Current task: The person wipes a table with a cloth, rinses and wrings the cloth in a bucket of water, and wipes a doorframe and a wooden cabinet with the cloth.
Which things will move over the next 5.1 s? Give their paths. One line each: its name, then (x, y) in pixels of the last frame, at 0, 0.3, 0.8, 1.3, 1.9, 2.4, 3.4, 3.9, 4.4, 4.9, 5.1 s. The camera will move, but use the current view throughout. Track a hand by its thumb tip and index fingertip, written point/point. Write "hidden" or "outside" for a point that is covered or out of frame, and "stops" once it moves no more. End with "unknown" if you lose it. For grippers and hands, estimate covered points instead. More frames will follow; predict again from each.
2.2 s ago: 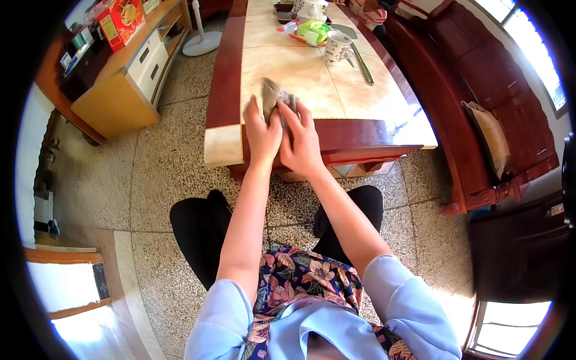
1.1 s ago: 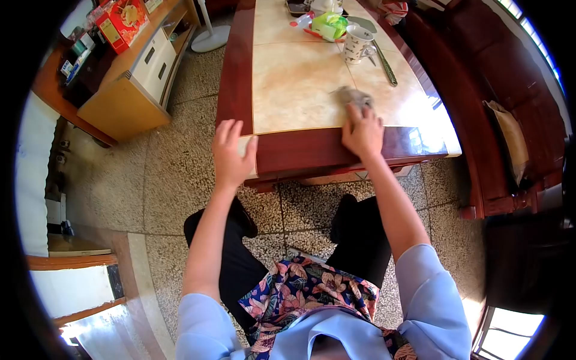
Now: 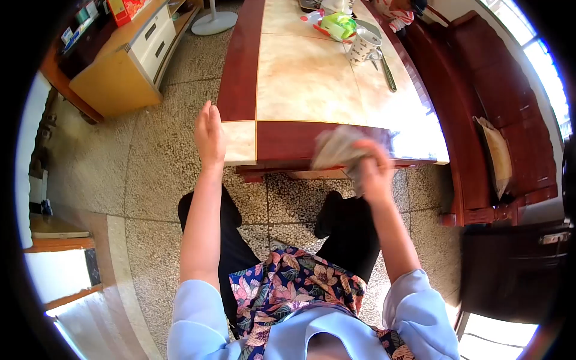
gray cleaning cloth: (340, 150) (374, 106) (274, 29) (236, 131) (437, 142) (253, 121) (427, 138) (362, 103) (215, 135) (284, 147) (315, 143)
left hand: (214, 107)/(210, 100) (221, 102)/(205, 99) (232, 95)/(215, 93) (207, 94)/(207, 98) (222, 93)/(212, 95) (207, 93)/(211, 95) (203, 99)/(213, 98) (195, 98)/(210, 100) (186, 101)/(199, 105) (188, 105)/(202, 122) (192, 104)/(205, 122)
right hand: (362, 160)/(353, 147) (357, 115)/(371, 105) (272, 41)/(272, 32) (256, 153)/(238, 149) (429, 145)/(434, 137) (262, 152)/(251, 136) (423, 149)/(424, 139) (359, 124)/(354, 111) (231, 160)/(214, 155) (303, 169)/(292, 162) (334, 163)/(322, 157)

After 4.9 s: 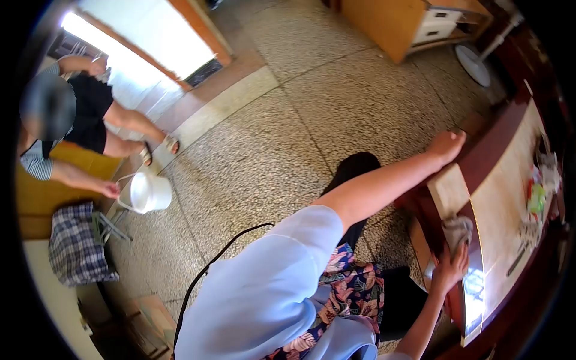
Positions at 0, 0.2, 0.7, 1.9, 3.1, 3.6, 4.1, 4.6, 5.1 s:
gray cleaning cloth: (457, 232) (465, 252) (448, 196) (453, 150) (488, 192) (478, 185) (466, 194) (487, 302) (468, 186)
left hand: (463, 132)/(453, 151) (464, 135)/(453, 153) (473, 153)/(459, 164) (446, 107)/(446, 110) (478, 184)/(476, 172) (477, 157)/(470, 156) (469, 150)/(464, 152) (467, 153)/(460, 150) (462, 154)/(456, 154)
right hand: (447, 257)/(449, 245) (456, 275)/(457, 264) (448, 220)/(448, 209) (477, 174)/(469, 165) (500, 209)/(501, 202) (481, 177)/(489, 166) (447, 224)/(455, 207) (478, 292)/(484, 291) (437, 198)/(449, 180)

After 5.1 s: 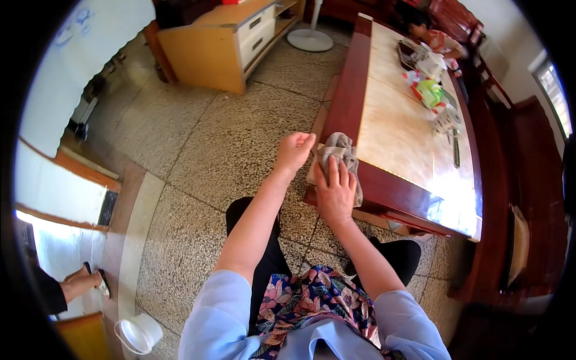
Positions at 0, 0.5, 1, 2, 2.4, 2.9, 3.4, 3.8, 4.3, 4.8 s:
gray cleaning cloth: (339, 153) (330, 158) (320, 165) (348, 236) (354, 238) (333, 238) (327, 237) (323, 234) (316, 216) (267, 196)
left hand: (315, 135)/(313, 138) (312, 134)/(309, 139) (311, 132)/(310, 137) (304, 138)/(301, 140) (304, 174)/(298, 173) (331, 244)/(340, 218) (328, 243)/(332, 224) (322, 221)/(324, 215) (310, 201)/(312, 202) (258, 176)/(259, 177)
right hand: (322, 184)/(319, 164) (305, 183)/(297, 174) (294, 181)/(293, 178) (353, 223)/(353, 221) (358, 229)/(359, 222) (336, 237)/(329, 228) (335, 237)/(326, 224) (332, 226)/(331, 221) (339, 208)/(331, 207) (313, 183)/(314, 177)

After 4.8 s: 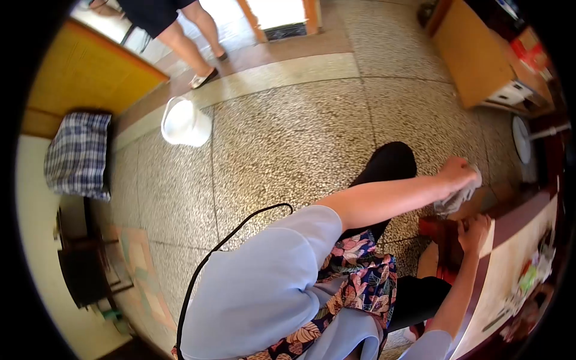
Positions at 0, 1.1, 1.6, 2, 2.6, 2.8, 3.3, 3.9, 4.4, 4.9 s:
gray cleaning cloth: (459, 193) (447, 156) (428, 141) (385, 106) (195, 94) (171, 61) (190, 46) (163, 92) (184, 123) (188, 120)
left hand: (473, 178)/(470, 179) (457, 141)/(453, 140) (422, 139)/(417, 145) (383, 111)/(379, 117) (194, 109)/(195, 102) (162, 72)/(168, 64) (150, 106)/(147, 113) (199, 119)/(199, 124) (182, 128)/(181, 133) (181, 121)/(183, 124)
right hand: (464, 220)/(469, 218) (472, 220)/(474, 228) (469, 208)/(471, 219) (461, 219)/(467, 224) (263, 48)/(276, 65) (169, 54)/(182, 65) (186, 35)/(199, 40) (160, 84)/(169, 87) (182, 121)/(190, 117) (189, 116)/(193, 120)

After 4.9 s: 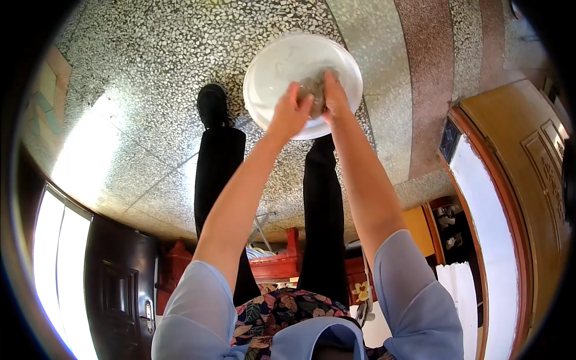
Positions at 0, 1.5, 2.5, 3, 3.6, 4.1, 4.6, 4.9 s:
gray cleaning cloth: (314, 93) (316, 83) (314, 95) (307, 90) (312, 109) (315, 130) (318, 139) (310, 96)
left hand: (309, 96)/(303, 89) (305, 75)/(298, 81) (326, 102)/(318, 108) (306, 114)/(303, 114) (262, 132)/(275, 118) (266, 156)/(285, 132) (296, 171)/(311, 146) (283, 93)/(283, 83)
right hand: (326, 71)/(316, 71) (326, 81)/(318, 76) (318, 80)/(307, 82) (322, 105)/(314, 82) (334, 134)/(340, 125) (345, 136)/(340, 118) (347, 163)/(342, 139) (330, 123)/(324, 116)

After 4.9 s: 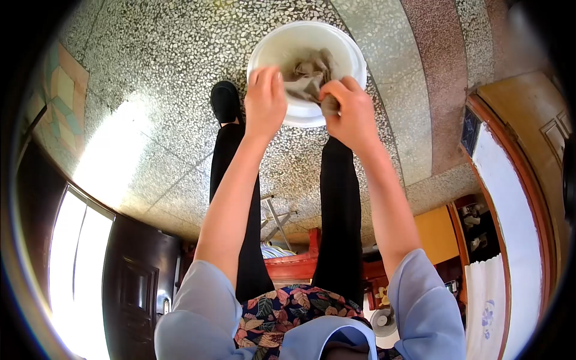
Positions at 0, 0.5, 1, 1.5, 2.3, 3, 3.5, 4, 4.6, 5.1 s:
gray cleaning cloth: (310, 78) (323, 78) (321, 78) (313, 74) (322, 83) (328, 87) (319, 73) (321, 76) (319, 66) (318, 81)
left hand: (283, 78)/(283, 69) (313, 89)/(310, 73) (338, 87)/(326, 88) (303, 73)/(298, 64) (319, 65)/(309, 67) (344, 111)/(335, 103) (310, 60)/(296, 52) (319, 88)/(316, 77) (322, 64)/(306, 59) (304, 72)/(297, 63)
right hand: (332, 103)/(324, 96) (344, 62)/(329, 59) (327, 63)/(315, 66) (323, 63)/(330, 58) (333, 66)/(320, 67) (335, 59)/(318, 59) (342, 70)/(331, 64) (334, 58)/(323, 58) (335, 69)/(325, 64) (331, 61)/(327, 62)

